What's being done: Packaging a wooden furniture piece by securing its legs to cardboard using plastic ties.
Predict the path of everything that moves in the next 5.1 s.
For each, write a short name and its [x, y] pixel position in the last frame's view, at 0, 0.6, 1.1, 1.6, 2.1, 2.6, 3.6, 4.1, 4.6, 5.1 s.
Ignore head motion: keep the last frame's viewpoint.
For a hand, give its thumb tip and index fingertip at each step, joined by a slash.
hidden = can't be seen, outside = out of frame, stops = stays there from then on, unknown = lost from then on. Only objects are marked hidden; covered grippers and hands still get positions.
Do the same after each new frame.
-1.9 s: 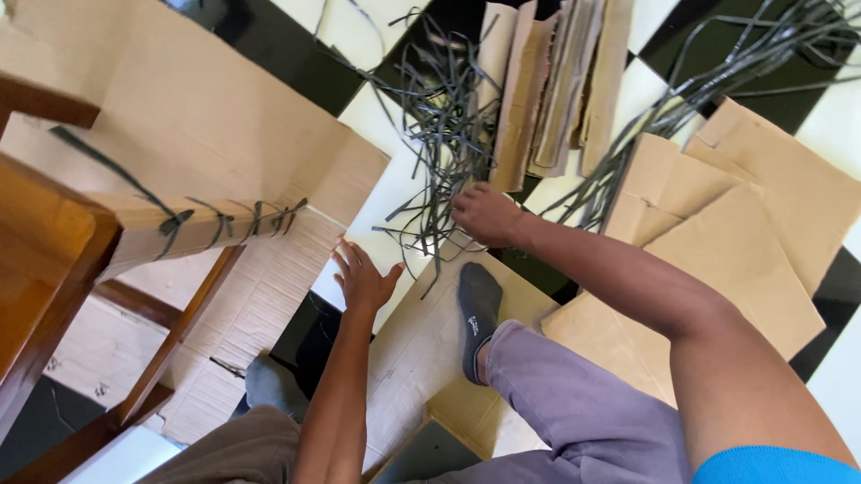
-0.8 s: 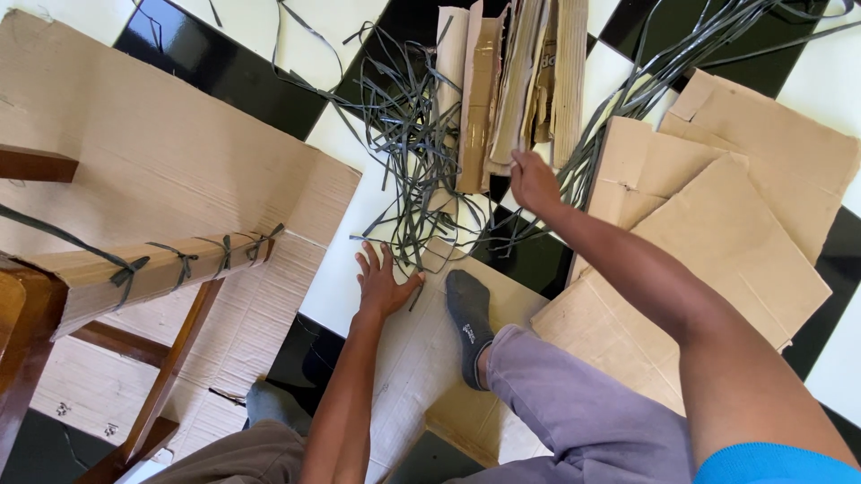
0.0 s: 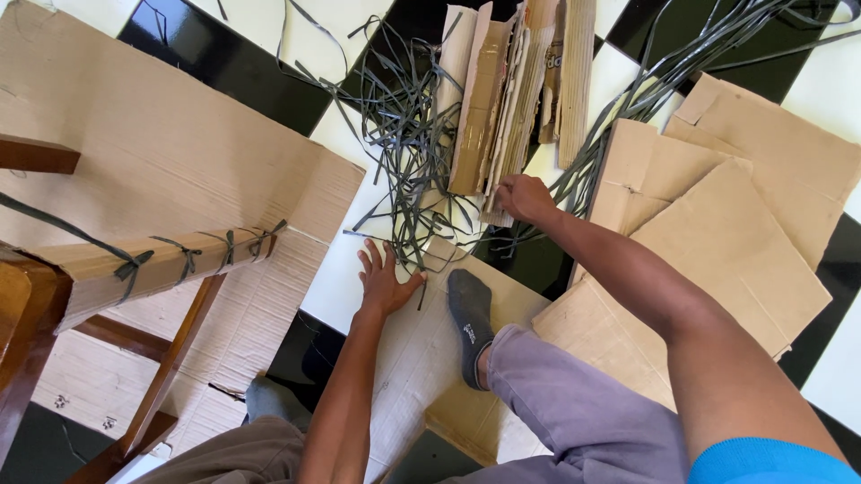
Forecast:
folded cardboard strip: [517, 114] [494, 140] [331, 237] [279, 312] [239, 371] [189, 344] [158, 361] [176, 351] [185, 349] [178, 369]
left hand: [427, 271]/[387, 242] [418, 269]/[383, 240] [333, 251]/[350, 240] [304, 292]/[318, 289] [246, 349]/[250, 332] [202, 364]/[192, 349] [188, 372]/[152, 362] [199, 361]/[181, 366] [201, 362]/[187, 367] [219, 362]/[164, 364]
right hand: [497, 189]/[498, 195] [465, 211]/[465, 214] [397, 317]/[400, 315] [324, 330]/[311, 321] [275, 306]/[269, 302] [235, 284]/[215, 276] [217, 296]/[171, 285] [232, 287]/[211, 274] [239, 285]/[223, 273] [249, 308]/[193, 300]

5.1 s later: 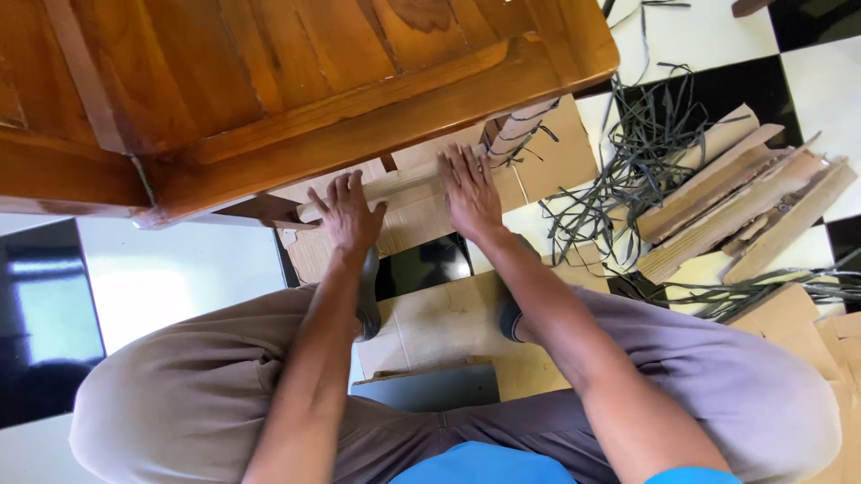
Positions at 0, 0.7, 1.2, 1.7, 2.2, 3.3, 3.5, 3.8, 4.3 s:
folded cardboard strip: [393, 186] [373, 183] stops
black plastic tie: hidden [527, 201] [506, 205] [446, 228] [448, 207] [465, 182] [463, 175] [459, 170] [460, 159]
left hand: [380, 208]/[358, 174] [449, 245]/[457, 240] [447, 249]/[448, 242] [444, 226]/[444, 227] [430, 187]/[431, 187] [449, 167]/[443, 160] [454, 149]/[455, 154] [449, 152]/[447, 152] [452, 160]/[446, 154]
right hand: [451, 193]/[441, 154] [506, 228]/[514, 215] [500, 223]/[502, 210] [445, 244]/[446, 240] [454, 218]/[454, 220] [472, 162]/[468, 158] [469, 159]/[473, 163] [460, 156]/[468, 163] [461, 152]/[463, 162]

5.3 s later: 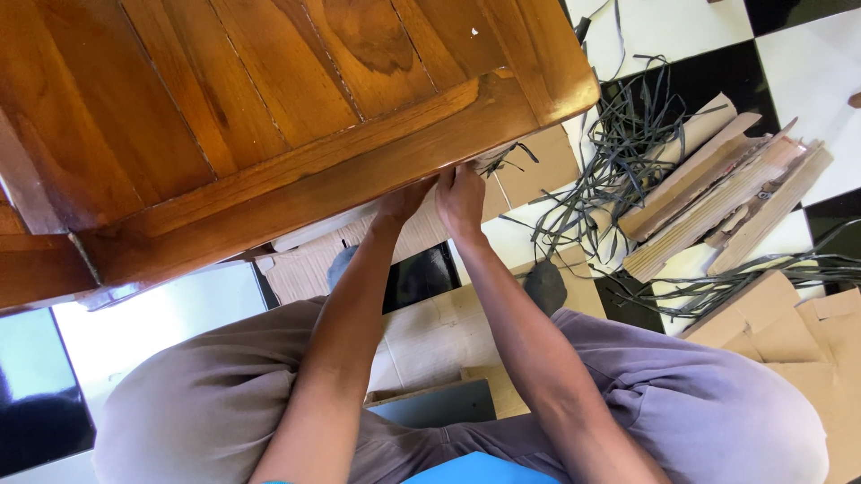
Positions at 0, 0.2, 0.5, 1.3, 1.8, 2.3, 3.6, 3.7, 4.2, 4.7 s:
left hand: [431, 181]/[425, 174] [430, 184]/[425, 177] [427, 186]/[425, 180] [439, 170]/[434, 162] [436, 174]/[430, 169] [436, 171]/[428, 161] [438, 173]/[439, 166] [440, 175]/[442, 168] [432, 177]/[434, 170] [427, 175]/[444, 168]
right hand: [447, 164]/[443, 171] [447, 161]/[445, 167] [435, 160]/[439, 164] [471, 193]/[463, 195] [436, 183]/[443, 172] [450, 181]/[448, 189] [453, 192]/[458, 192] [452, 190]/[456, 190] [440, 188]/[437, 187] [447, 180]/[442, 177]

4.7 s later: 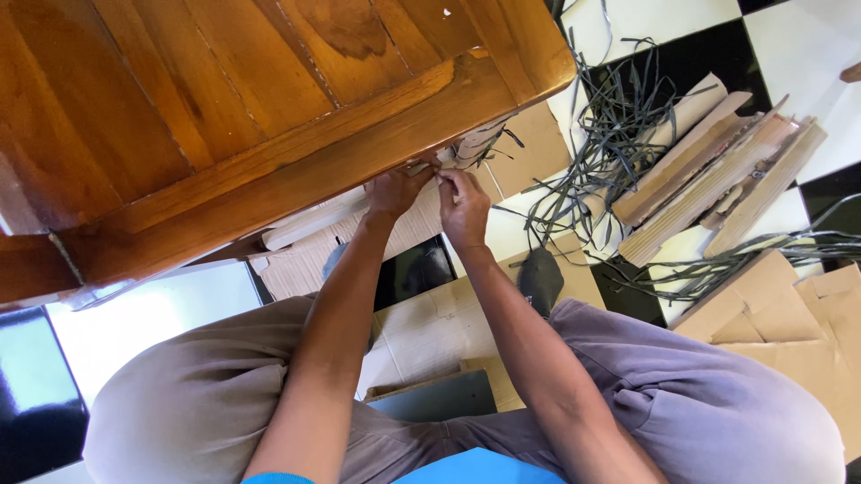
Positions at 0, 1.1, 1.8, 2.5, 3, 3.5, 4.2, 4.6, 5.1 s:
left hand: [423, 172]/[440, 165] [433, 157]/[420, 156] [425, 173]/[425, 160] [414, 157]/[408, 165] [435, 168]/[425, 147] [435, 169]/[429, 155] [439, 175]/[426, 169] [448, 168]/[428, 167] [436, 173]/[430, 165]
right hand: [441, 177]/[435, 175] [444, 175]/[439, 178] [445, 176]/[444, 175] [454, 185]/[448, 187] [452, 177]/[454, 174] [439, 173]/[440, 166] [446, 170]/[450, 167] [445, 170]/[442, 168] [441, 173]/[440, 169]

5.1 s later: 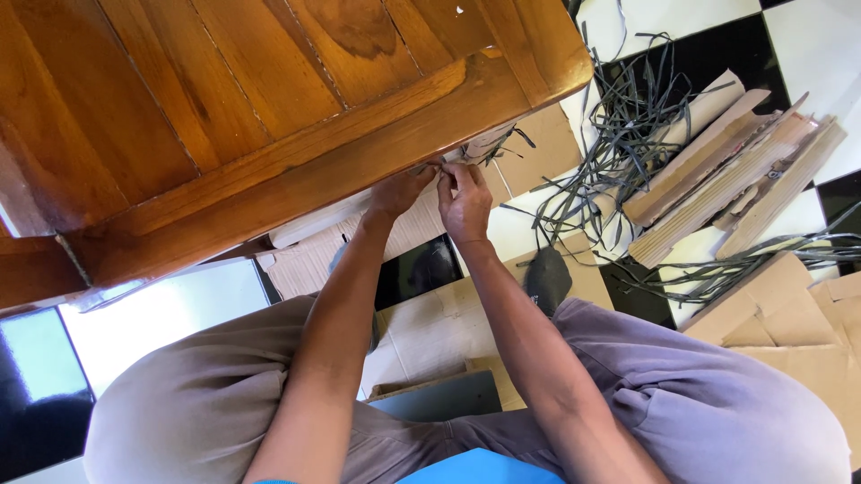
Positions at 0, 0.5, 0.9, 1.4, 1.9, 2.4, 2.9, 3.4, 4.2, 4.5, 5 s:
black plastic tie: hidden hidden hidden hidden hidden hidden hidden [515, 212] [492, 204] [455, 209] [423, 213]
left hand: [439, 173]/[432, 165] [441, 160]/[427, 167] [443, 153]/[424, 173] [441, 164]/[424, 168] [438, 168]/[420, 169] [434, 164]/[414, 179] [432, 175]/[427, 155] [436, 188]/[417, 154] [471, 217]/[467, 202] [452, 203]/[455, 203] [399, 188]/[400, 184]
right hand: [444, 173]/[442, 168] [448, 173]/[444, 167] [446, 173]/[444, 169] [443, 176]/[442, 168] [447, 188]/[449, 188] [440, 193]/[442, 200] [436, 214]/[438, 216] [516, 226]/[519, 222] [488, 208]/[486, 197] [456, 216]/[460, 207] [436, 227]/[435, 227]

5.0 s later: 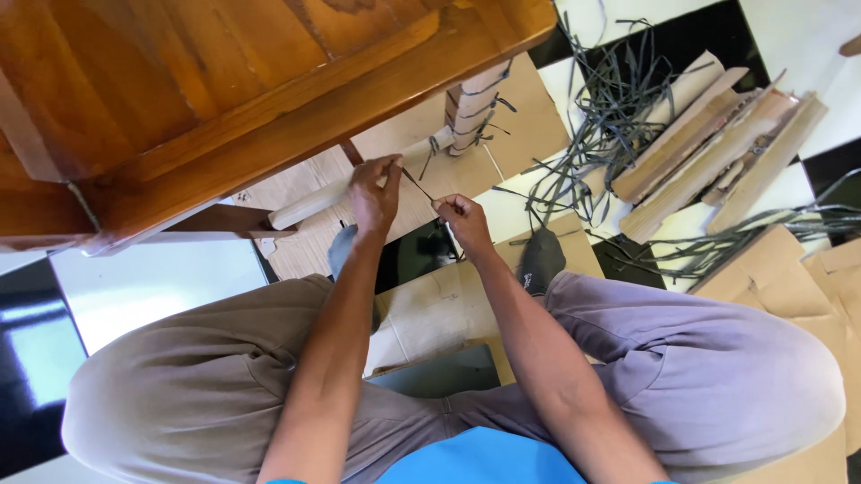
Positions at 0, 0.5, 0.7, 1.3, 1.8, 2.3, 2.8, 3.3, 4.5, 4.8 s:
black plastic tie: [422, 190] [405, 198] [407, 187] [410, 226] [400, 188] [383, 167] [392, 170] [421, 193] [392, 179] [394, 177]
left hand: [399, 164]/[400, 159] [379, 162]/[372, 163] [382, 161]/[373, 182] [381, 167]/[371, 188] [388, 167]/[374, 189] [393, 165]/[386, 179] [389, 170]/[384, 180] [387, 174]/[380, 186] [386, 163]/[376, 187] [389, 165]/[377, 188]
right hand: [435, 205]/[435, 205] [422, 207]/[420, 212] [409, 191]/[408, 192] [400, 182]/[401, 178] [401, 194]/[399, 191] [389, 183]/[388, 191] [380, 126]/[381, 144] [397, 117]/[390, 136] [395, 188]/[405, 166] [390, 187]/[395, 183]

